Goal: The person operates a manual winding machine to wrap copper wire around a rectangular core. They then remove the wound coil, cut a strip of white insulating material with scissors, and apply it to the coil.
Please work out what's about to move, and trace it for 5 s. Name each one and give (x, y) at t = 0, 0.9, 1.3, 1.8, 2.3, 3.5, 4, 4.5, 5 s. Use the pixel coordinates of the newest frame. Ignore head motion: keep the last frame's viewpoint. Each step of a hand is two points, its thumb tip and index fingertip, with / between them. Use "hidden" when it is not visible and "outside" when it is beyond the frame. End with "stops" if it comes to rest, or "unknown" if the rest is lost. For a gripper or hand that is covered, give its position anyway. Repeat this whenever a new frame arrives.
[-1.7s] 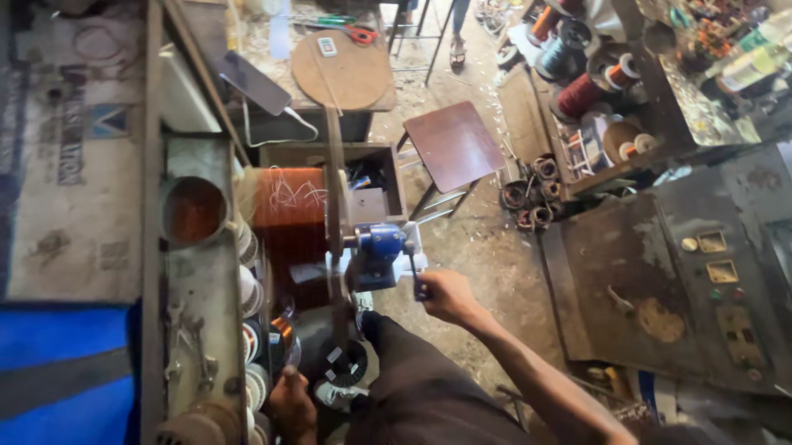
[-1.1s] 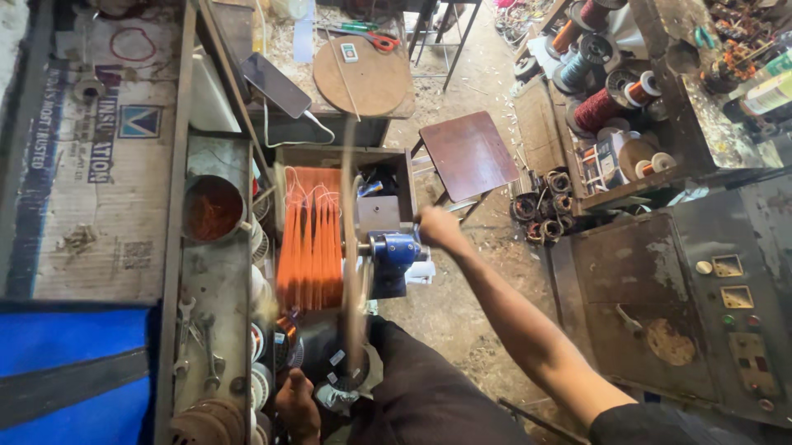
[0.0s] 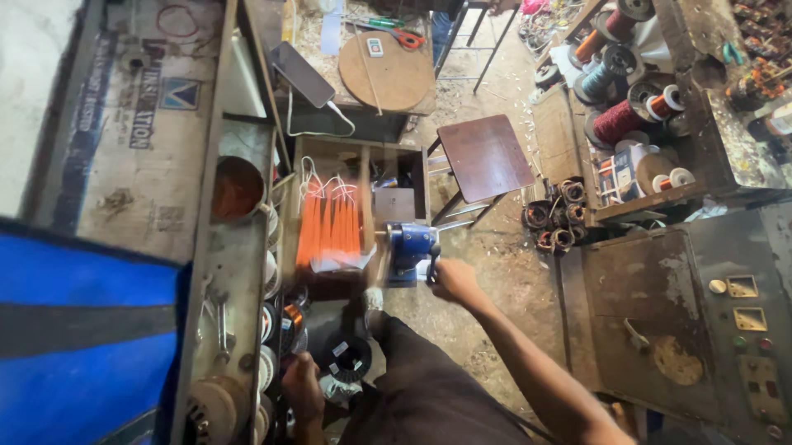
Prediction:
copper wire coil on wooden winding form: (332, 229) (345, 217) (342, 220) (350, 202) (344, 207) (338, 225) (341, 221) (331, 218) (348, 203)
winding machine crank handle: (433, 266) (433, 272) (452, 251) (441, 243) (455, 251) (447, 210) (431, 276) (448, 230) (437, 249)
right hand: (431, 280)/(436, 278) (427, 279)/(416, 273) (458, 263)/(443, 263) (438, 247)/(435, 245) (465, 256)/(447, 238) (448, 200)/(448, 200) (430, 293)/(428, 295) (466, 239)/(437, 233) (429, 255)/(416, 243)

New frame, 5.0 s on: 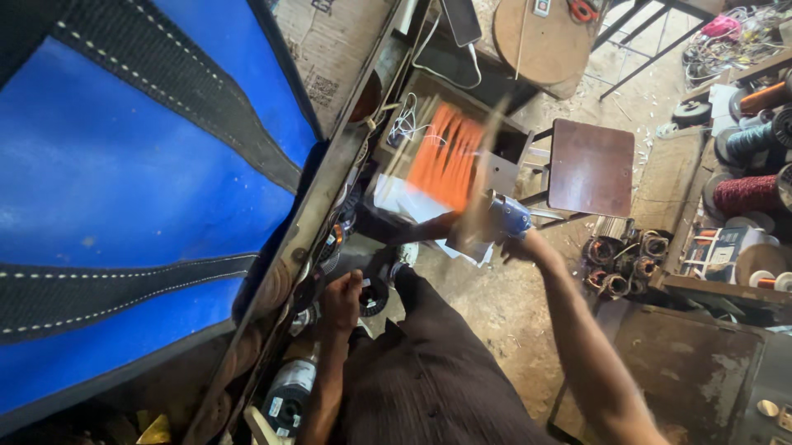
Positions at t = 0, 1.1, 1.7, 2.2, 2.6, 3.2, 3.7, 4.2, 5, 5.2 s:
copper wire coil on wooden winding form: (448, 161) (457, 161) (459, 169) (437, 175) (440, 184) (436, 184) (436, 184) (436, 184) (445, 193) (446, 192)
winding machine crank handle: (514, 242) (550, 198) (521, 242) (500, 254) (501, 260) (520, 251) (520, 251) (520, 251) hidden hidden
short copper tie wire: hidden hidden hidden hidden hidden hidden (359, 94) (450, 110) (476, 128) (477, 128)
left hand: (357, 271)/(358, 292) (361, 268)/(360, 289) (377, 243)/(366, 268) (387, 239)/(390, 258) (392, 253)/(390, 260) (360, 106)/(355, 102) (354, 90)/(349, 92) (425, 106)/(432, 107) (448, 117)/(451, 104) (453, 123)/(453, 102)
right hand: (501, 244)/(493, 228) (558, 196)/(558, 180) (497, 232)/(505, 227) (488, 258)/(499, 261) (487, 268)/(495, 268) (528, 228)/(525, 222) (532, 217)/(530, 211) (532, 133)/(546, 96) (507, 139)/(510, 129) (500, 140)/(504, 132)

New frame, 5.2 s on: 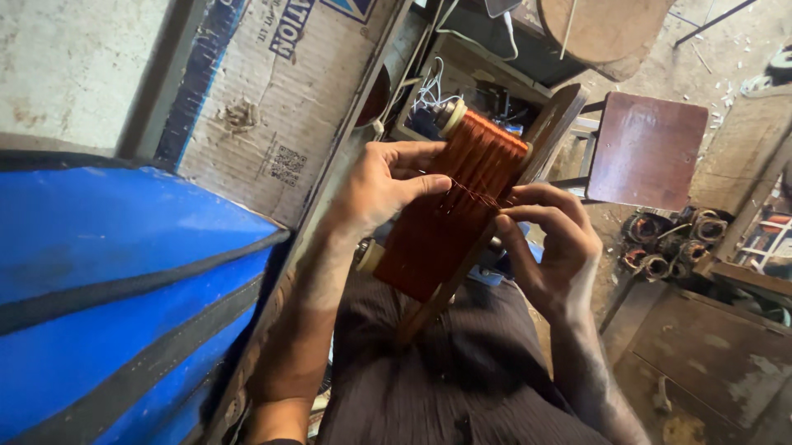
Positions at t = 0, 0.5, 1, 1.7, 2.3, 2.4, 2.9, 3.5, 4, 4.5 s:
short copper tie wire: (474, 194) (464, 198) (445, 195) (446, 169) (446, 161) (446, 165) (443, 165) (438, 162) (449, 165) (451, 162)
left hand: (445, 183)/(448, 146) (425, 164)/(445, 154) (427, 174)/(440, 172) (437, 175)/(429, 139) (433, 154)/(426, 131) (436, 162)/(419, 130) (439, 163)/(389, 98) (435, 164)/(395, 143) (440, 164)/(403, 135) (441, 162)/(407, 138)
right hand: (501, 221)/(507, 211) (480, 228)/(484, 221) (453, 208)/(459, 203) (458, 167)/(461, 154) (454, 172)/(457, 159) (461, 173)/(463, 159) (438, 176)/(451, 153) (452, 160)/(447, 144) (459, 165)/(458, 150) (451, 185)/(459, 165)

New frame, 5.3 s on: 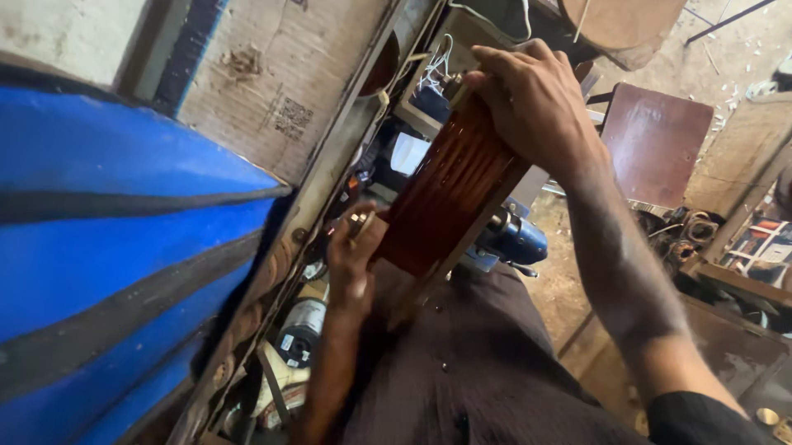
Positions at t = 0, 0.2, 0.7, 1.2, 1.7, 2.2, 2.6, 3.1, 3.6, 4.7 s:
copper wire coil on wooden winding form: (455, 183) (449, 187) (446, 196) (466, 190) (490, 171) (476, 158) (478, 176) (497, 136) (475, 171) (466, 161)
winding machine crank handle: (525, 269) (525, 269) (525, 269) (525, 269) (505, 272) (512, 293) (554, 305) (552, 219) (522, 309) (569, 288)
left hand: (382, 233)/(370, 202) (367, 239)/(367, 239) (374, 251)/(378, 261) (385, 254)/(385, 269) (338, 308)/(349, 296) (327, 311)/(335, 305) (338, 293)/(346, 288) (334, 302)/(342, 295) (342, 295)/(350, 291) (342, 290)/(351, 288)
right hand: (474, 73)/(476, 52) (468, 77)/(465, 78) (487, 83)/(490, 103) (604, 173)/(602, 169) (483, 263)/(510, 252) (503, 289)/(525, 277) (621, 248)/(593, 261) (557, 179)/(551, 193) (578, 283)/(565, 286) (644, 262)/(627, 255)

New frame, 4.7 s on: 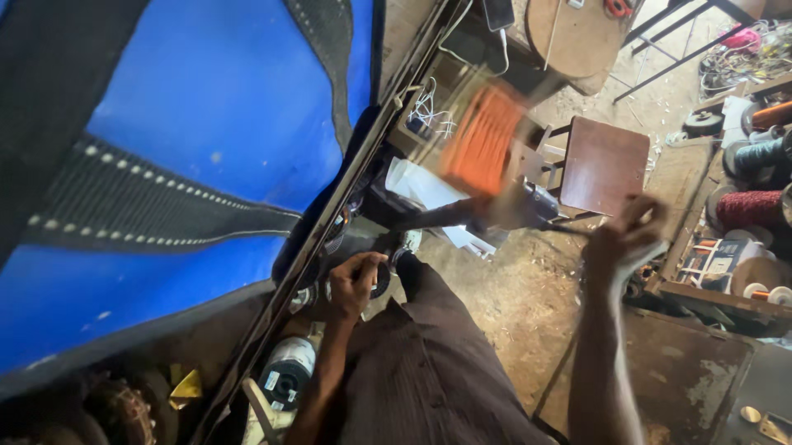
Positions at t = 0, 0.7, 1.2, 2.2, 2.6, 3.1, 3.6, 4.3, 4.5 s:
winding machine crank handle: (584, 219) (533, 249) (557, 206) (537, 229) (577, 236) (532, 228) (588, 200) (574, 234) (577, 197)
right hand: (636, 202)/(621, 200) (552, 237)/(550, 235) (574, 164)/(570, 170) (516, 213)/(525, 208) (629, 209)/(615, 211) (521, 216)/(525, 215) (626, 159)/(615, 165) (625, 209)/(604, 216) (619, 153)/(601, 167)

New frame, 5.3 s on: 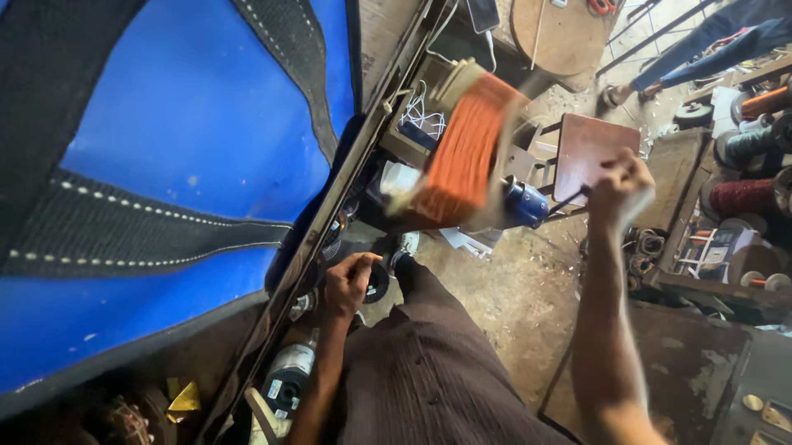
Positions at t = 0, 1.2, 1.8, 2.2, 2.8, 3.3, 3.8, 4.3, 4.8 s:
winding machine crank handle: (574, 197) (538, 211) (577, 191) (521, 234) (556, 190) (551, 240) (542, 203) (576, 209) (521, 237)
left hand: (371, 258)/(377, 259) (366, 257)/(364, 275) stops
right hand: (625, 152)/(605, 165) (525, 191)/(531, 194) (618, 146)/(622, 144) (527, 221)/(531, 212) (579, 145)/(581, 150) (598, 216)/(596, 216) (529, 189)/(536, 190) (628, 170)/(627, 171) (528, 224)/(529, 219)

